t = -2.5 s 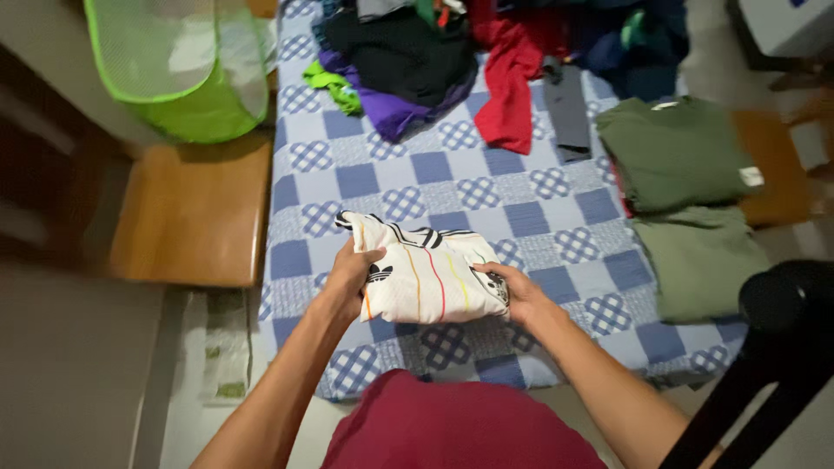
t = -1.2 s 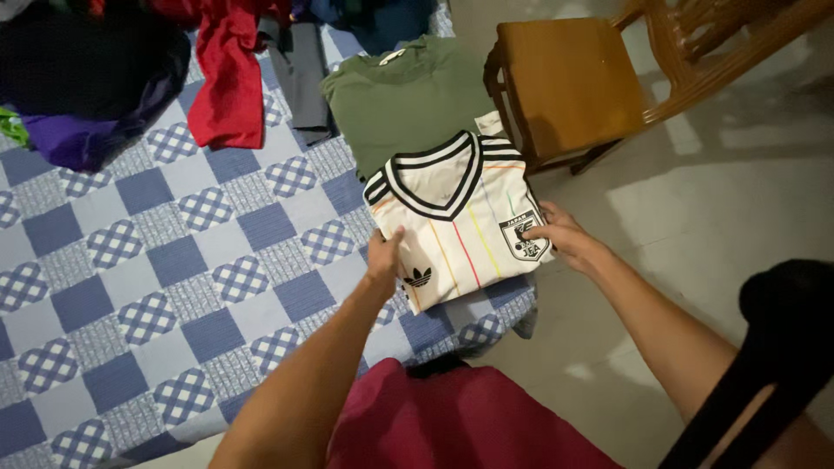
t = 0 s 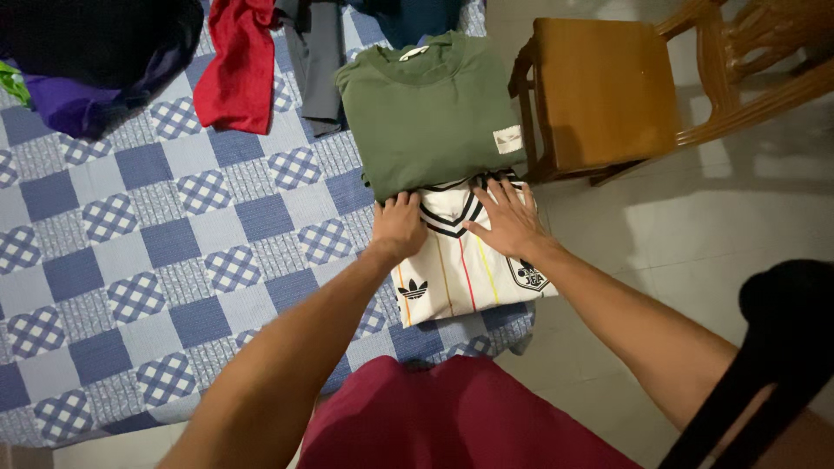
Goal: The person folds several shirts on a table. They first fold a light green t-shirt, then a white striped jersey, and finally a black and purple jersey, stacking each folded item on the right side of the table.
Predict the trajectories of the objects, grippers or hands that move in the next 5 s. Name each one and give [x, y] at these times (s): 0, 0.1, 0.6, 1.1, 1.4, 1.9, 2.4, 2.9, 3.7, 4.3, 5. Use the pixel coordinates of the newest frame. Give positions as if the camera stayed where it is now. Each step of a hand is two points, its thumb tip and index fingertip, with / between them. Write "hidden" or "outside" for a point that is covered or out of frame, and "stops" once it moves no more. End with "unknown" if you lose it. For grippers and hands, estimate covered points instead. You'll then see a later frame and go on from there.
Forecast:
black and purple jersey: [81, 104] [81, 104] [81, 104] [81, 104] [81, 104] [81, 104] [81, 104] [32, 101] [5, 235] [150, 330] [178, 327]
black garment: [91, 36] [91, 36] [91, 36] [91, 36] [91, 36] [91, 36] [91, 36] [91, 36] [91, 36] [91, 36] [154, 147]
left hand: [421, 225]/[414, 196] [423, 218]/[415, 191] [419, 273]/[413, 234] [392, 336]/[398, 293] [330, 330]/[324, 296] [189, 224]/[180, 212] [116, 131]/[117, 117] [76, 134]/[76, 130] [52, 386]/[62, 378] [125, 322]/[138, 316] [105, 249]/[98, 222]
right hand: [466, 226]/[478, 187] [466, 224]/[479, 186] [462, 237]/[477, 193] [448, 288]/[465, 253] [391, 308]/[396, 273] [221, 313]/[216, 285] [167, 289]/[173, 265] [164, 268]/[176, 254] [101, 213]/[118, 226] [192, 292]/[191, 287] [203, 287]/[219, 279]

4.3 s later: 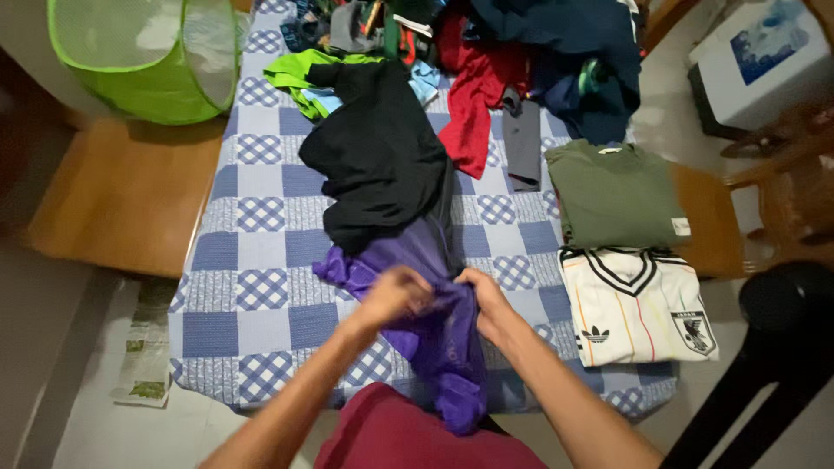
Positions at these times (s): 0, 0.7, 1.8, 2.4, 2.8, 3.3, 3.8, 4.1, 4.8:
black and purple jersey: [420, 306] [415, 313] [404, 285] [399, 275] [399, 268] [391, 282] [390, 292] stops
black garment: [378, 154] [387, 159] [404, 160] [413, 88] [432, 97] stops
left hand: [426, 291]/[430, 289] [390, 229]/[386, 207] [380, 232]/[342, 226] [378, 228]/[363, 232] [366, 202]/[351, 204] [336, 196]/[331, 186] [355, 288]/[333, 251] [358, 291]/[341, 270] [275, 297]/[266, 301]
right hand: [456, 281]/[448, 278] [459, 280]/[458, 278] [420, 137]/[428, 115] [452, 69]/[465, 69] [454, 234]/[469, 235] [412, 285]/[432, 270] [429, 294]/[457, 264] [441, 281]/[469, 255] [512, 247]/[515, 252]

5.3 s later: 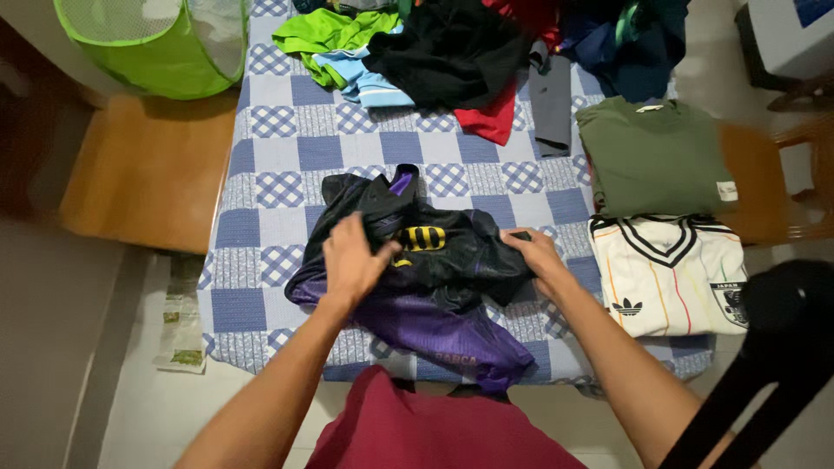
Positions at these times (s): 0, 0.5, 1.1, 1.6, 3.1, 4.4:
black and purple jersey: [417, 274] [416, 245] [406, 242] [416, 251] [423, 247] [428, 259]
left hand: [385, 245]/[351, 215] [283, 168]/[280, 169] [347, 267]/[304, 260] [393, 344]/[384, 332] [408, 279]/[404, 251] [290, 312]/[278, 340]
right hand: [502, 234]/[501, 237] [600, 170]/[599, 179] [485, 260]/[512, 260] [537, 255]/[535, 259] [440, 260]/[458, 234] [492, 149]/[506, 135]

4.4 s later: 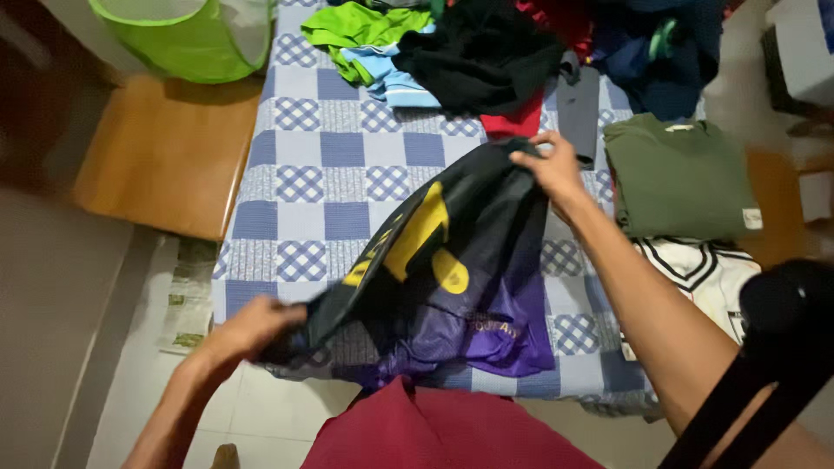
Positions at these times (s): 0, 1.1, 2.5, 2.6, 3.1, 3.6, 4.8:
black and purple jersey: [443, 267] [422, 300] [438, 328] [447, 343] [503, 421] outside [448, 266]
left hand: [302, 313]/[288, 340] [438, 242]/[437, 221] [320, 247]/[296, 233] [318, 251]/[295, 235] [422, 403]/[380, 338] outside [339, 113]/[341, 78]
right hand: [515, 159]/[531, 145] [499, 262]/[511, 247] [591, 354]/[579, 314] [603, 371]/[584, 328] [680, 381]/[685, 362] [812, 364]/[818, 356] [657, 178]/[664, 166]

